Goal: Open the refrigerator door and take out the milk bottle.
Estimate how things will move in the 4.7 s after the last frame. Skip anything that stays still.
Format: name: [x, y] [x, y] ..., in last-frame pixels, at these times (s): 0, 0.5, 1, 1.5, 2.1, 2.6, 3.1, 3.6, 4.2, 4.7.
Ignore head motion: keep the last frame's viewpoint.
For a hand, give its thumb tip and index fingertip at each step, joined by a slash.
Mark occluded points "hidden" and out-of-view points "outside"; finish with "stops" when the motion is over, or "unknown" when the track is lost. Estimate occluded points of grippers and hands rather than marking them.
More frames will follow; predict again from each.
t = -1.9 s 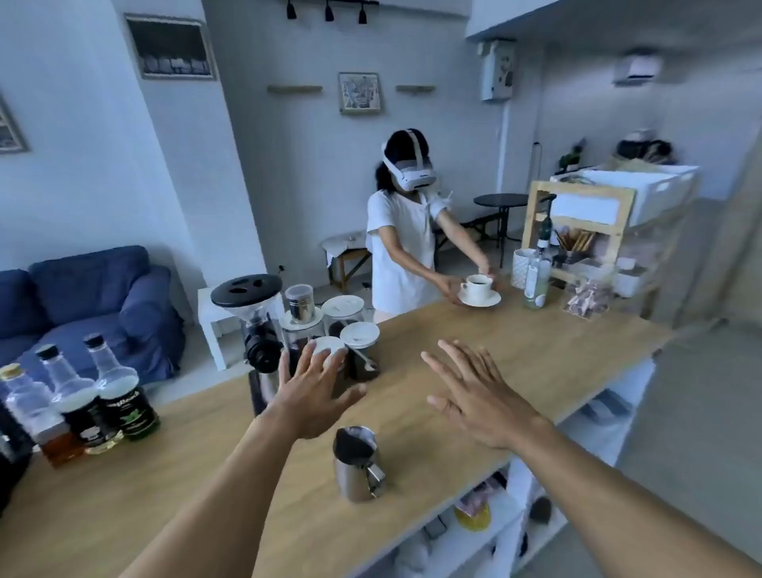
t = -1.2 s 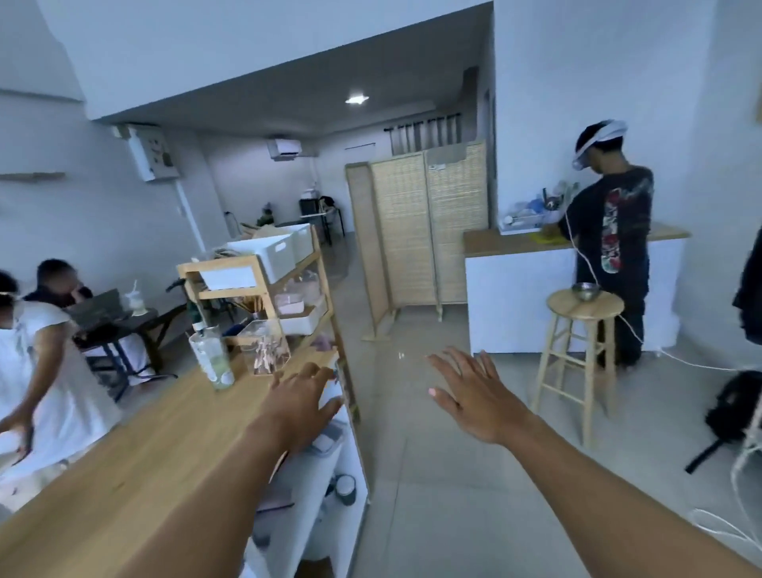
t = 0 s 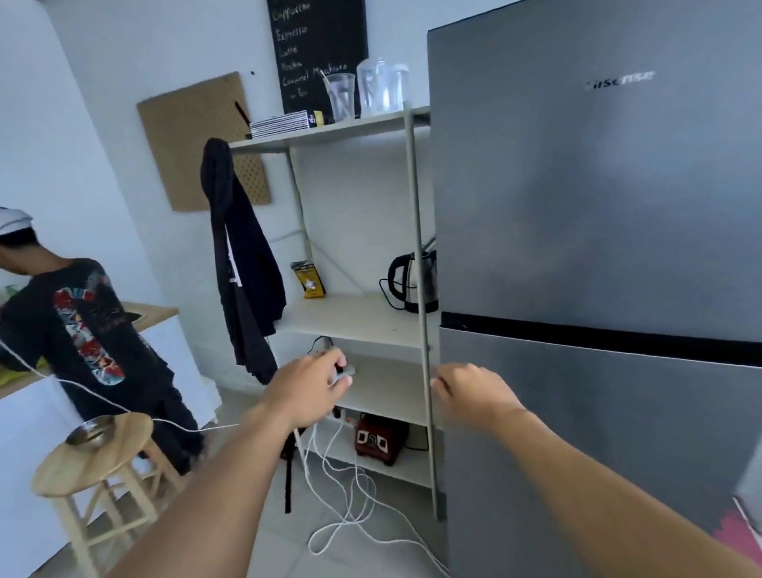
gray lower refrigerator door: [595, 477] [595, 477] [595, 477] [600, 454] [593, 470] [586, 502] [625, 572] outside outside outside
left hand: [349, 372]/[345, 364] [432, 324]/[441, 301] [457, 295]/[476, 251] [454, 294]/[475, 251] [471, 298]/[477, 252] [480, 361]/[475, 361] [547, 465]/[547, 456] outside outside outside
right hand: [435, 377]/[446, 393] [499, 360]/[500, 357] [481, 342]/[482, 321] [486, 338]/[483, 325] [476, 355]/[483, 346] [489, 396]/[501, 403] [589, 443]/[626, 429] outside outside outside

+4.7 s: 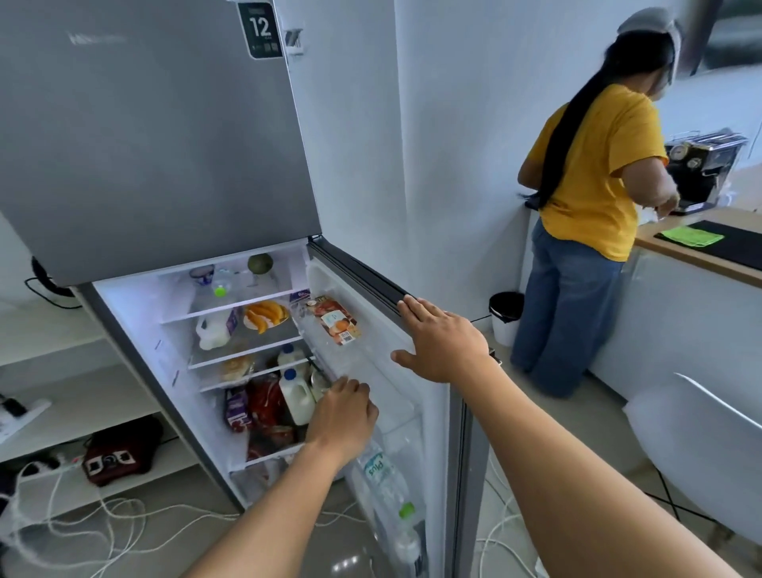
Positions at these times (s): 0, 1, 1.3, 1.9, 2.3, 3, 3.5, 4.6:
gray lower refrigerator door: [395, 417] [432, 389] [432, 389] [432, 389] [432, 389] [432, 389] [432, 389] [312, 417]
white plastic milk bottle: hidden [350, 474] [350, 474] [366, 482] [336, 458] [272, 444] [236, 392] [124, 367]
blue bottle cap: hidden [355, 457] [355, 457] [365, 463] [328, 448] [280, 404] [232, 329] [111, 263]
left hand: [370, 392]/[364, 394] [301, 495]/[296, 476] [331, 501]/[331, 484] [370, 482]/[364, 485] [342, 463]/[343, 474] [279, 429]/[278, 436] [256, 362]/[241, 372] [153, 308]/[123, 324]
right hand: [390, 348]/[400, 296] [323, 439]/[326, 424] [344, 455]/[342, 423] [348, 457]/[345, 425] [346, 459]/[344, 423] [335, 464]/[334, 420] [262, 366]/[272, 370] [249, 361]/[262, 348]

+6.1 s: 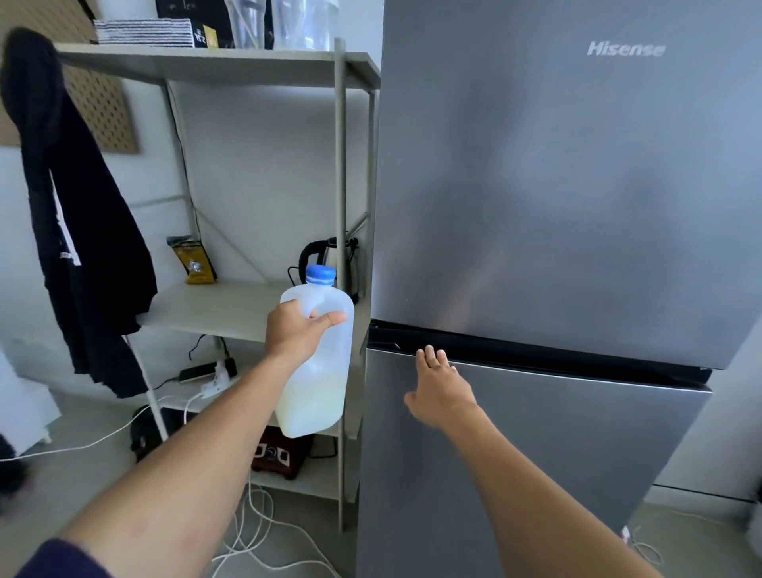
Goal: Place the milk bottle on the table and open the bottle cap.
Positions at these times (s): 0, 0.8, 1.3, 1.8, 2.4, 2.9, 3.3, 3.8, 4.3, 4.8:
gray lower refrigerator door: [524, 477] [520, 498] [520, 498] [520, 498] hidden hidden hidden hidden hidden hidden
white plastic milk bottle: [316, 355] [309, 355] [273, 438] outside hidden hidden hidden hidden hidden hidden
blue bottle cap: [320, 274] [292, 269] [231, 325] outside hidden hidden hidden hidden hidden hidden
left hand: [344, 314]/[314, 327] [310, 295]/[301, 326] [255, 345]/[256, 379] outside unknown
right hand: [411, 387]/[423, 344] [333, 391]/[383, 345] [257, 531]/[317, 435] outside unknown

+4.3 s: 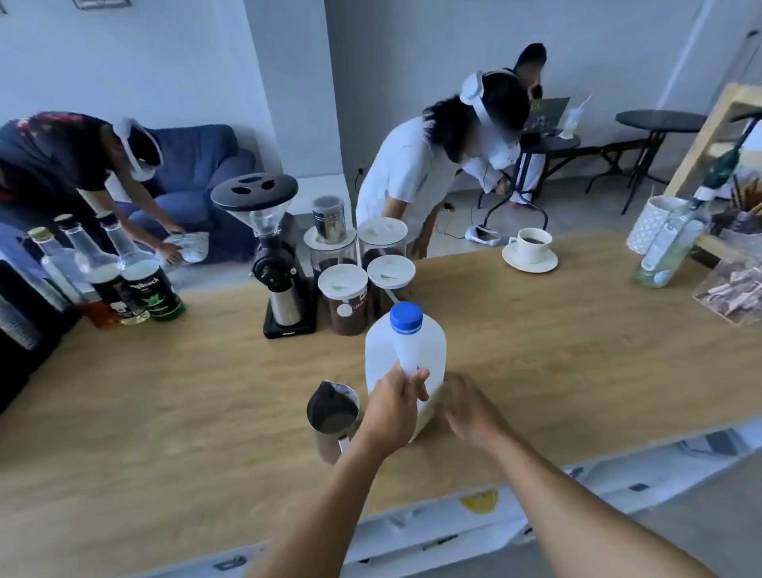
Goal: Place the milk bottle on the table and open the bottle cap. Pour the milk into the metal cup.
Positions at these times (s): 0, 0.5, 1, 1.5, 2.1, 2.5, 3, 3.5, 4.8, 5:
white plastic milk bottle: [406, 369] [400, 361] [400, 359] [401, 360] [405, 359] [407, 360] [407, 362] [410, 360] [404, 357] [399, 356]
blue bottle cap: [406, 316] [396, 305] [400, 310] [401, 307] [402, 305] [405, 303] [454, 285] [470, 429] [456, 434] [454, 435]
left hand: [417, 369]/[422, 390] [414, 357]/[411, 385] [423, 360]/[422, 386] [411, 385]/[400, 371] [410, 389]/[406, 385] [409, 388]/[404, 389] [409, 390]/[403, 387] [413, 393]/[403, 387] [345, 464]/[334, 498] [342, 450]/[339, 463]
right hand: [440, 408]/[434, 380] [379, 305]/[420, 308] [403, 318]/[396, 303] [394, 310]/[396, 279] [388, 310]/[405, 294] [397, 319]/[386, 299] [449, 299]/[446, 272] [464, 438]/[486, 405] [400, 346]/[390, 375] [395, 328]/[388, 356]

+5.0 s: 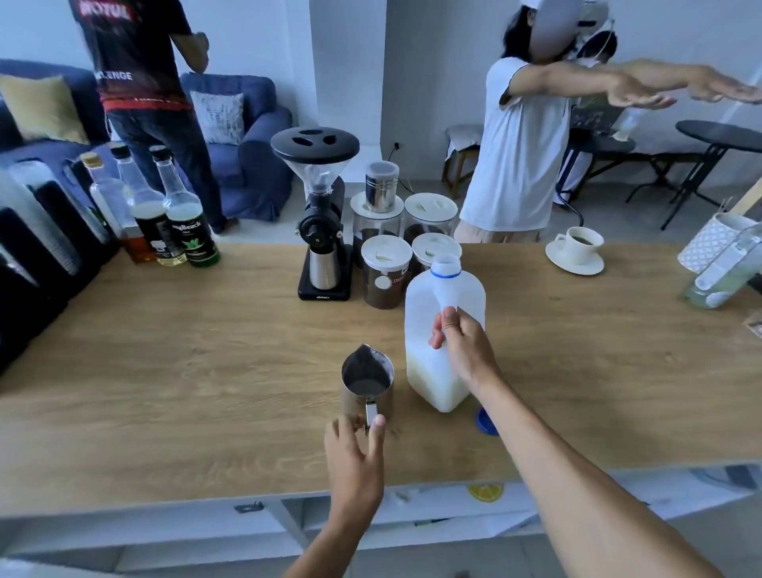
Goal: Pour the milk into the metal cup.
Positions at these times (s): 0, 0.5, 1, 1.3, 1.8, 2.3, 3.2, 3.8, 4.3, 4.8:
white plastic milk bottle: [444, 335] [444, 343] [441, 377] [449, 376] [452, 365] [451, 359] [449, 356] stops
metal cup with handle: [368, 384] [357, 372] [341, 374] [338, 375] [336, 374] [333, 376] stops
left hand: [377, 418]/[372, 431] [348, 392]/[355, 419] [331, 384]/[324, 420] [329, 386]/[321, 421] stops
right hand: [447, 305]/[437, 333] [416, 284]/[441, 317] [392, 334]/[434, 353] [384, 345]/[426, 358] [379, 351]/[421, 359] [373, 350]/[416, 356] [367, 349]/[409, 355] stops

